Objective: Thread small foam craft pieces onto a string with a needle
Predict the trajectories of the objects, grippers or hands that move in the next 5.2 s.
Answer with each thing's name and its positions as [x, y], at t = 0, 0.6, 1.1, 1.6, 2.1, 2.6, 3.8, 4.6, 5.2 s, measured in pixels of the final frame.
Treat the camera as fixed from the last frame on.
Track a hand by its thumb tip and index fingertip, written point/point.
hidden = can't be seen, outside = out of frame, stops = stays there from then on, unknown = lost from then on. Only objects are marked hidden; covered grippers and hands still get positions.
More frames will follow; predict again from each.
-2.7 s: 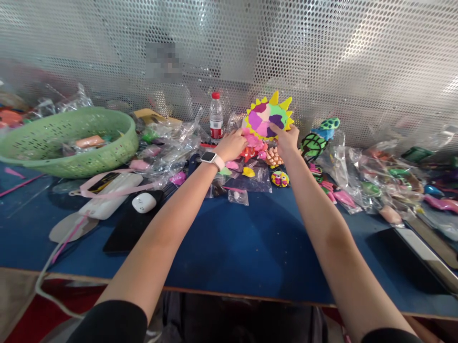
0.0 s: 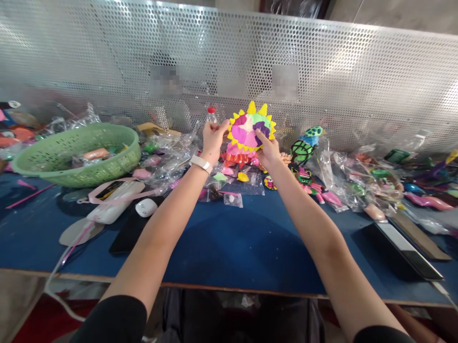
multicolored sun-shaped foam craft: [251, 131] [239, 137] [240, 142] [242, 143] [249, 149] stops
thin silvery string: hidden hidden hidden hidden [258, 130] [261, 173] [267, 179] [268, 181] [271, 190]
right hand: [254, 127]/[257, 131] [247, 142]/[239, 136] [247, 152]/[237, 141] [255, 151]/[247, 136] [267, 137]/[257, 139] [271, 167]/[265, 173] [273, 183]/[266, 180] [264, 184]/[267, 182] [281, 178]/[274, 186]

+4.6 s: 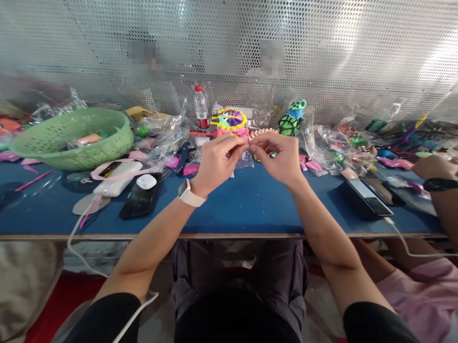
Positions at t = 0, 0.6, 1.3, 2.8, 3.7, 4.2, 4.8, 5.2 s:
thin silvery string: [249, 145] [251, 152] [254, 170] [250, 182] [239, 183] [253, 176] [253, 179] [252, 181]
left hand: [251, 146]/[249, 151] [245, 150]/[251, 153] [247, 146]/[247, 148] [258, 155]/[244, 161] [257, 159]/[244, 165] [257, 153]/[246, 159] stops
right hand: [245, 147]/[248, 147] [257, 137]/[255, 150] [253, 142]/[250, 143] [248, 155]/[250, 139] [248, 157]/[254, 144] [248, 152]/[249, 153] stops

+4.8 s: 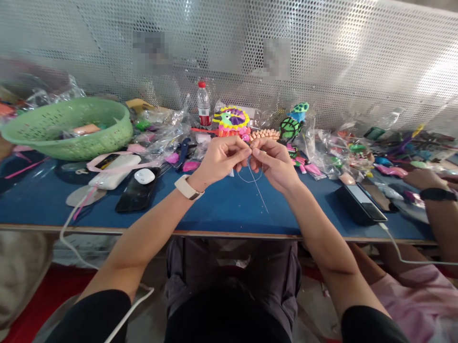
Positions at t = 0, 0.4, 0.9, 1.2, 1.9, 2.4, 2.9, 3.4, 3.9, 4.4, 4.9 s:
thin silvery string: [254, 179] [252, 181] [253, 180] [256, 176] [252, 173] [251, 175] [252, 174] [252, 105] [242, 88] [242, 92] [246, 104]
left hand: [260, 152]/[249, 159] [260, 151]/[247, 159] [259, 149]/[248, 156] [254, 145]/[249, 147] [255, 149]/[243, 150] [254, 160]/[249, 153] [256, 153]/[249, 155] [255, 107]/[246, 114] [241, 92]/[240, 100] [241, 100]/[239, 104] [243, 121]/[241, 123]
right hand: [250, 149]/[252, 151] [251, 149]/[253, 150] [250, 148]/[251, 150] [251, 144]/[253, 149] [248, 143]/[249, 151] [249, 145]/[255, 154] [251, 149]/[258, 156] [244, 105]/[253, 117] [238, 79]/[243, 98] [236, 83]/[241, 101] [238, 106]/[243, 112]

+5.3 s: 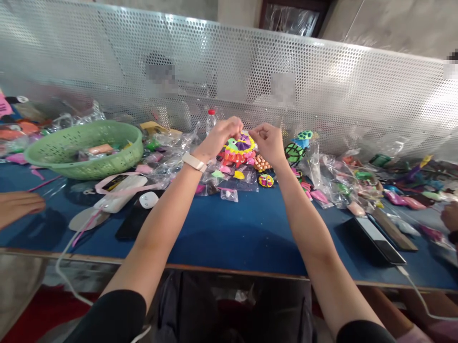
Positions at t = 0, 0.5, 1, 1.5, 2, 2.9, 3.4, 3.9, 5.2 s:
thin silvery string: [247, 131] [251, 123] [252, 123] [252, 123] [252, 126] [255, 130] [253, 129] [246, 131] [258, 121]
left hand: [242, 120]/[235, 137] [258, 127]/[248, 128] [257, 118]/[250, 135] [256, 121]/[247, 135] [249, 129]/[252, 132] [259, 134]/[255, 138] [249, 131]/[252, 134] [248, 127]/[240, 128] [257, 140]/[255, 121]
right hand: [245, 129]/[253, 138] [246, 116]/[250, 131] [251, 115]/[251, 129] [253, 115]/[253, 128] [247, 118]/[250, 132] [251, 116]/[253, 131] [245, 125]/[254, 134] [241, 134]/[248, 141] [257, 121]/[259, 130]

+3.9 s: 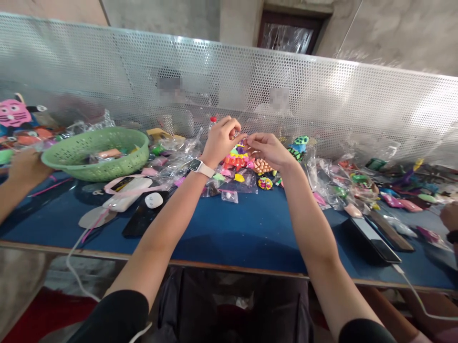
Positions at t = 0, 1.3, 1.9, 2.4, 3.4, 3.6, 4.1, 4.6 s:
thin silvery string: [245, 136] [256, 127] [264, 135] [258, 122] [251, 125] [253, 125] [251, 127] [243, 116]
left hand: [247, 133]/[240, 134] [256, 145]/[254, 128] [262, 139]/[256, 145] [256, 119]/[253, 134] [250, 126]/[251, 128] [249, 126]/[252, 130] [248, 126]/[247, 134] [251, 129]/[247, 137]
right hand: [240, 139]/[247, 145] [255, 128]/[257, 135] [261, 120]/[258, 126] [258, 125]/[258, 130] unknown

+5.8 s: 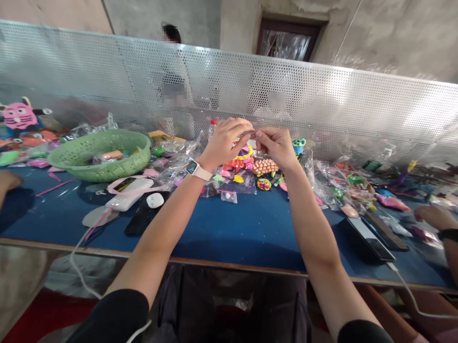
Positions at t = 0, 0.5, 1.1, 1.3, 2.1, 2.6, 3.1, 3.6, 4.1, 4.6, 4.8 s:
thin silvery string: [254, 131] [252, 130] [253, 130] [252, 129] [255, 127] [230, 110] [225, 111] [220, 113] [220, 113] [221, 116] [253, 129]
right hand: [254, 129]/[251, 141] [251, 127]/[250, 142] [250, 130]/[251, 134] stops

